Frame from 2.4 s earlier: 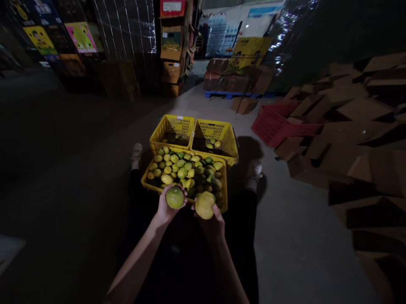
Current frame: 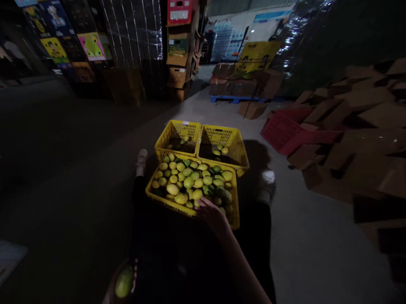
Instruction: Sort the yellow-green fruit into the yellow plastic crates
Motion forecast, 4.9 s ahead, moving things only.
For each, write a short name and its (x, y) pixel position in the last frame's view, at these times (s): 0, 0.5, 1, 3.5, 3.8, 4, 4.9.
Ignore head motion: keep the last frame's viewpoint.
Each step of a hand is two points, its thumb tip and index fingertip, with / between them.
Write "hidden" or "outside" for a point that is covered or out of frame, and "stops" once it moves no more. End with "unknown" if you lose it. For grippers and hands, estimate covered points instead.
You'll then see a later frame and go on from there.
small green citrus fruit: hidden hidden hidden hidden hidden (274, 265) (209, 217)
large yellow-green citrus fruit: hidden hidden hidden (228, 197) (232, 190) (205, 191) (194, 232)
right hand: (207, 205)/(202, 199) (218, 247)/(210, 239) (255, 284)/(243, 273) unknown

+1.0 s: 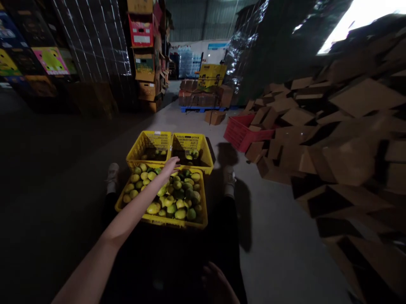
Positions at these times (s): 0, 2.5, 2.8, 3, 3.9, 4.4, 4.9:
small green citrus fruit: hidden hidden hidden (230, 248) (172, 218) (171, 222) (169, 226)
large yellow-green citrus fruit: hidden (197, 196) (193, 188) (170, 194) (159, 236) (169, 239) (188, 226)
left hand: (178, 158)/(179, 157) (196, 206)/(202, 198) (189, 188)/(189, 181) (167, 190)/(175, 186) (155, 215)/(164, 216) (162, 227)/(168, 217) (173, 235)/(175, 222)

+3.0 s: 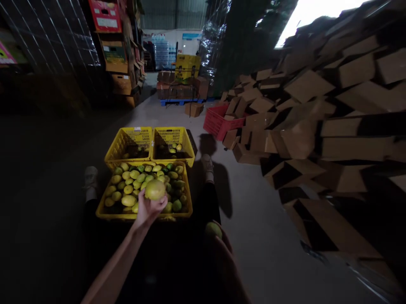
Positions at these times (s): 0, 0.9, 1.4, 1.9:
small green citrus fruit: (213, 231) (158, 214) (157, 218) (156, 222)
large yellow-green citrus fruit: (155, 190) (145, 234) (156, 235) (174, 219)
left hand: (150, 187)/(159, 182) (140, 214)/(150, 213) (149, 224)/(154, 213) (160, 230)/(161, 217)
right hand: (216, 235)/(215, 224) (163, 236)/(154, 220) (154, 244)/(159, 222) (172, 223)/(170, 213)

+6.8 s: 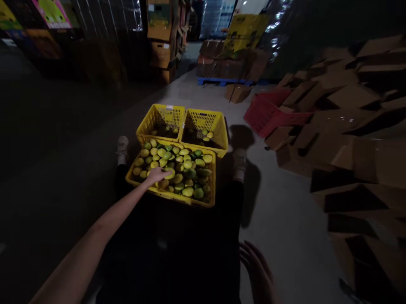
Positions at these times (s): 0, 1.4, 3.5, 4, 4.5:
large yellow-green citrus fruit: (169, 173) hidden hidden (199, 151) (203, 143)
small yellow citrus fruit: hidden (178, 173) (164, 166) (174, 141) (181, 141)
left hand: (172, 174)/(166, 175) (183, 174)/(180, 173) (165, 167)/(165, 161) (179, 144)/(172, 138) (186, 146)/(177, 136)

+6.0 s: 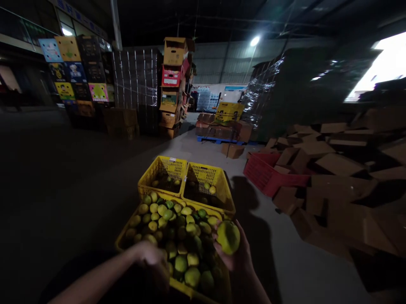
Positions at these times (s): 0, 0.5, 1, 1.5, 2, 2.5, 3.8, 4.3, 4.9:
large yellow-green citrus fruit: (228, 237) (218, 254) hidden hidden hidden hidden hidden hidden hidden
large green citrus fruit: hidden hidden hidden hidden hidden (158, 256) (189, 205) (174, 206) (179, 223)
small yellow citrus fruit: hidden hidden hidden hidden (189, 228) hidden (204, 215) (195, 211) (184, 207)
right hand: (232, 219)/(221, 222) (222, 231)/(213, 236) unknown

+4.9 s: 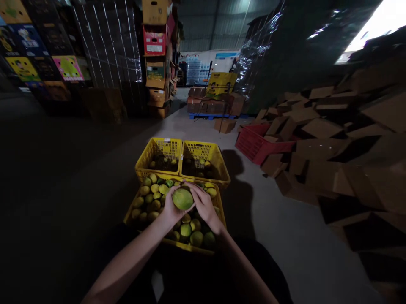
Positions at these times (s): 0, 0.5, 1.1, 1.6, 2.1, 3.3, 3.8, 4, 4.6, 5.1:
large green citrus fruit: (183, 199) (192, 195) (204, 187) (203, 187) (204, 189) (214, 209) hidden hidden hidden hidden
left hand: (181, 186)/(185, 185) (170, 173)/(186, 182) (194, 189)/(189, 181) (191, 189)/(185, 173) (180, 181)/(186, 175) unknown
right hand: (192, 190)/(185, 182) (184, 202)/(191, 183) (196, 192)/(205, 181) (195, 194)/(206, 183) (212, 185)/(204, 184) (213, 196)/(210, 199) unknown

